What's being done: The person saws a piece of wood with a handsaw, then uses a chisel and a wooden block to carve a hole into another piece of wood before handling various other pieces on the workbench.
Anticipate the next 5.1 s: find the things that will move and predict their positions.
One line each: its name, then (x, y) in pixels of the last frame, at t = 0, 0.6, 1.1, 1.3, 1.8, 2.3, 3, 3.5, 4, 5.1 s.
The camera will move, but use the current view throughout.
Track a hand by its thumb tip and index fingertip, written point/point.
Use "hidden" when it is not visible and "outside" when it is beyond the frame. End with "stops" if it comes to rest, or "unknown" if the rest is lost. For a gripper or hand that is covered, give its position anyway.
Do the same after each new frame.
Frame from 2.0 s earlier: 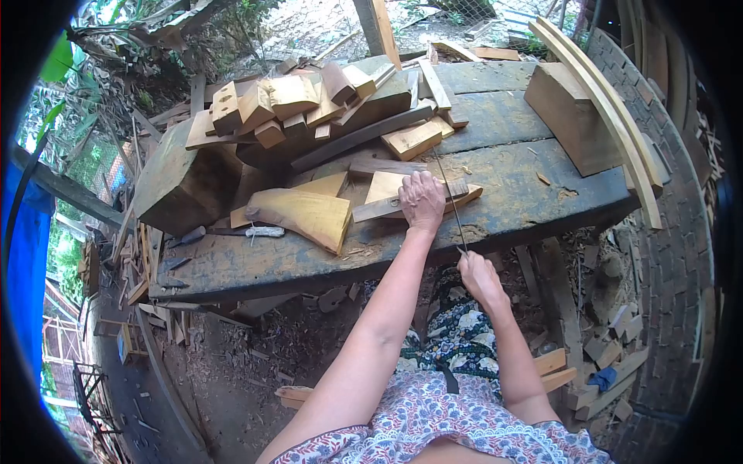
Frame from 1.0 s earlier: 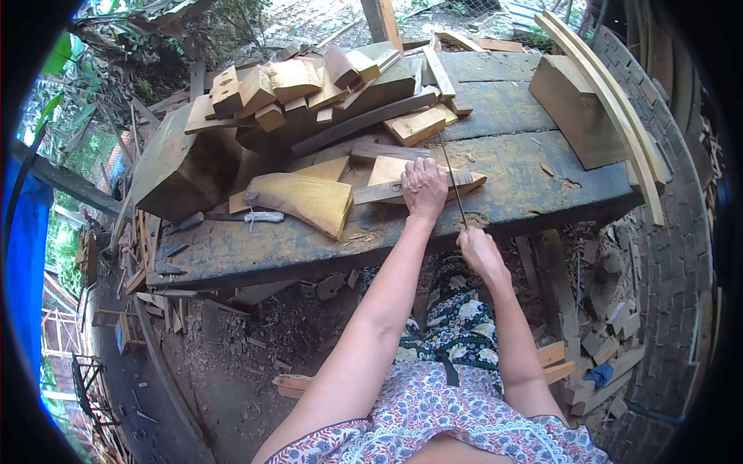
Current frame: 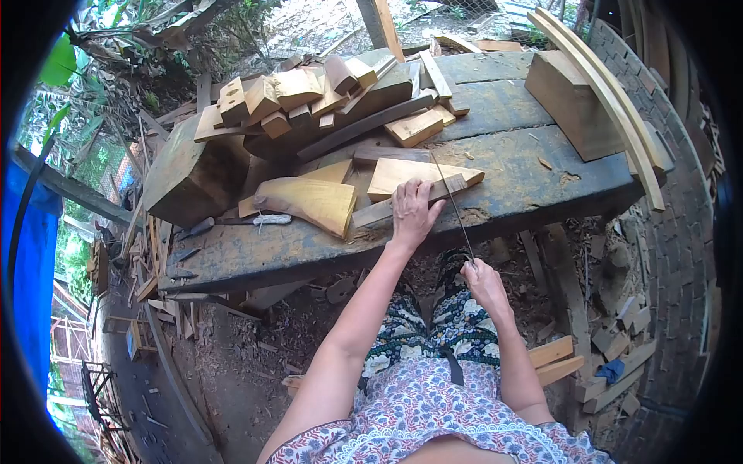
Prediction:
thin-bladed handsaw: (454, 205) (436, 219) (438, 221) (435, 223) (438, 208) (467, 195) (468, 189) (461, 193) stops
narrow grey-brown wooden slat: (409, 201) (393, 221) (394, 223) (394, 223) (393, 214) (412, 189) (420, 192) (419, 192) stops
left hand: (438, 202)/(430, 186) (416, 219)/(407, 198) (422, 218)/(406, 201) (422, 217)/(407, 201) (414, 201)/(404, 188) (436, 183)/(439, 172) (446, 188)/(443, 179) (441, 171)/(433, 171) stops
right hand: (468, 264)/(469, 271) (454, 277)/(459, 279) (463, 276)/(460, 277) (459, 279)/(455, 282) (466, 268)/(460, 273) (483, 253)/(482, 254) (486, 239)/(484, 240) (484, 244)/(485, 243) (486, 246)/(487, 247) (486, 238)/(490, 243)

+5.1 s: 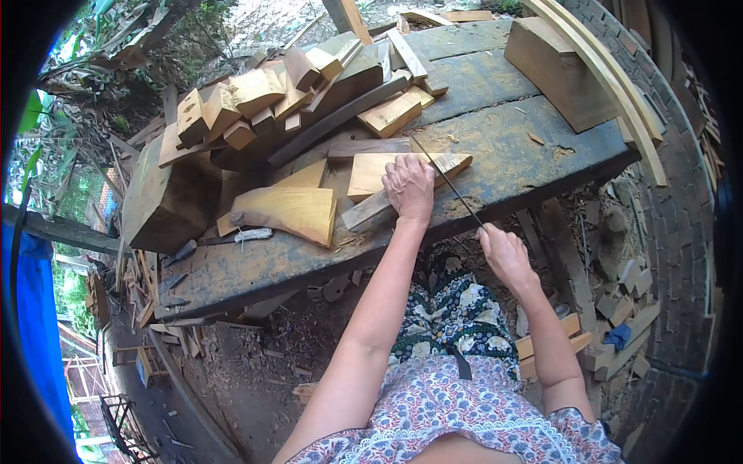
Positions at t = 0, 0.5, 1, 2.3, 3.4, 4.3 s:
thin-bladed handsaw: (448, 182) (445, 179) (429, 158) (442, 175) (419, 146) (446, 181)
right hand: (482, 232)/(487, 236) (476, 222)/(482, 228) (462, 201)/(467, 207) (474, 222)/(478, 226) (450, 189)/(457, 193) (476, 231)/(481, 235)

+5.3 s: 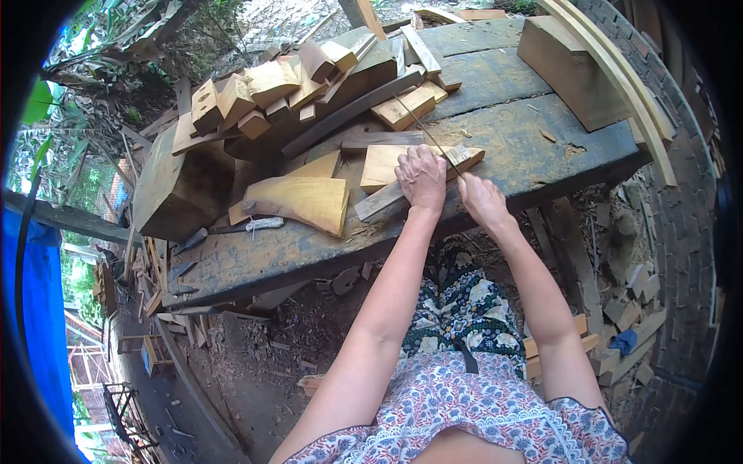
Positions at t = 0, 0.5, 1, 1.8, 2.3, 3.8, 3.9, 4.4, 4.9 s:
thin-bladed handsaw: (431, 137) (427, 135) (461, 177) (441, 150) (471, 197) (431, 133) (429, 131) (466, 181) (454, 161)
right hand: (462, 179)/(468, 185) (461, 179)/(467, 183) (491, 231)/(493, 234) (473, 199)/(477, 204) (497, 253)/(500, 257) (457, 175)/(465, 182) (455, 173)/(463, 180) (493, 239)/(496, 244) (475, 210)/(480, 217)

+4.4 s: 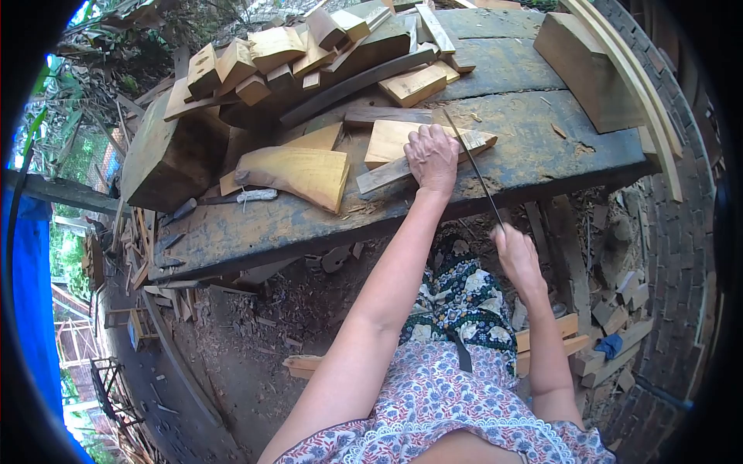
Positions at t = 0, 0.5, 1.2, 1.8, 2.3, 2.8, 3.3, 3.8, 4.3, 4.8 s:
thin-bladed handsaw: (475, 166) (464, 144) (470, 164) (458, 142) (469, 159) (465, 153) (468, 163) (458, 145) (441, 114) (453, 135)
right hand: (498, 230)/(500, 235) (483, 197)/(486, 205) (496, 227)/(499, 234) (480, 198)/(483, 206) (495, 217)/(495, 223) (492, 210)/(495, 212) (491, 224)/(496, 230) (486, 201)/(492, 209) (467, 161)/(474, 171) (482, 188)/(487, 198)

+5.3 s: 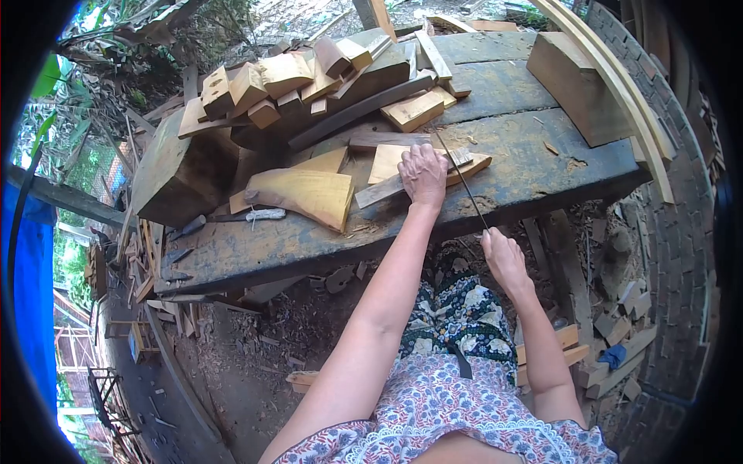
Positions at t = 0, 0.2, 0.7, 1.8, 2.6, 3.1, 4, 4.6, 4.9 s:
thin-bladed handsaw: (463, 181) (449, 155) (459, 173) (446, 149) (461, 178) (445, 147) (459, 173) (454, 163) (452, 159)
right hand: (485, 232)/(490, 240) (476, 205)/(482, 214) (482, 224)/(488, 233) (470, 198)/(475, 206) (482, 228)/(487, 236) (470, 199)/(476, 208) (481, 227)/(486, 234) (480, 217)/(485, 225) (480, 211)/(485, 218)

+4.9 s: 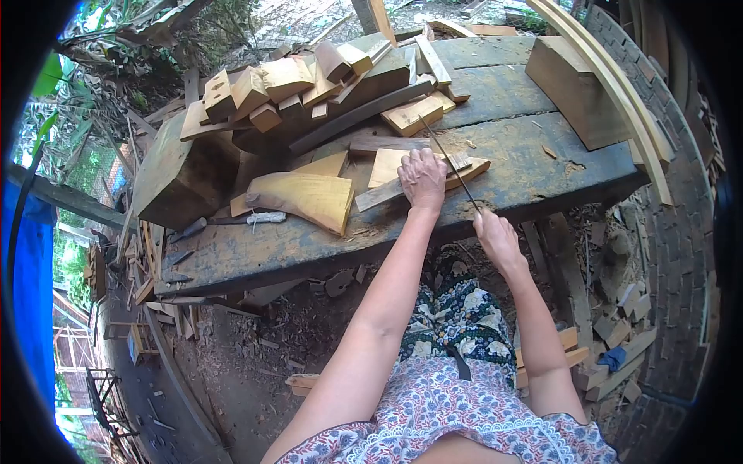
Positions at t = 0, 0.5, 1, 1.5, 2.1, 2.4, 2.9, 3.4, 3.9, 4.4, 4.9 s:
thin-bladed handsaw: (450, 164) (461, 182) (455, 170) (455, 171) (459, 178) (456, 173) (453, 169) (458, 175) (459, 178) (463, 182) (463, 183)
right hand: (478, 214)/(483, 221) (484, 233)/(489, 239) (482, 225)/(487, 232) (481, 221)/(487, 229) (483, 229)/(489, 238) (482, 224)/(488, 232) (481, 223)/(487, 230) (484, 227)/(490, 235) (486, 230)/(492, 238) stops

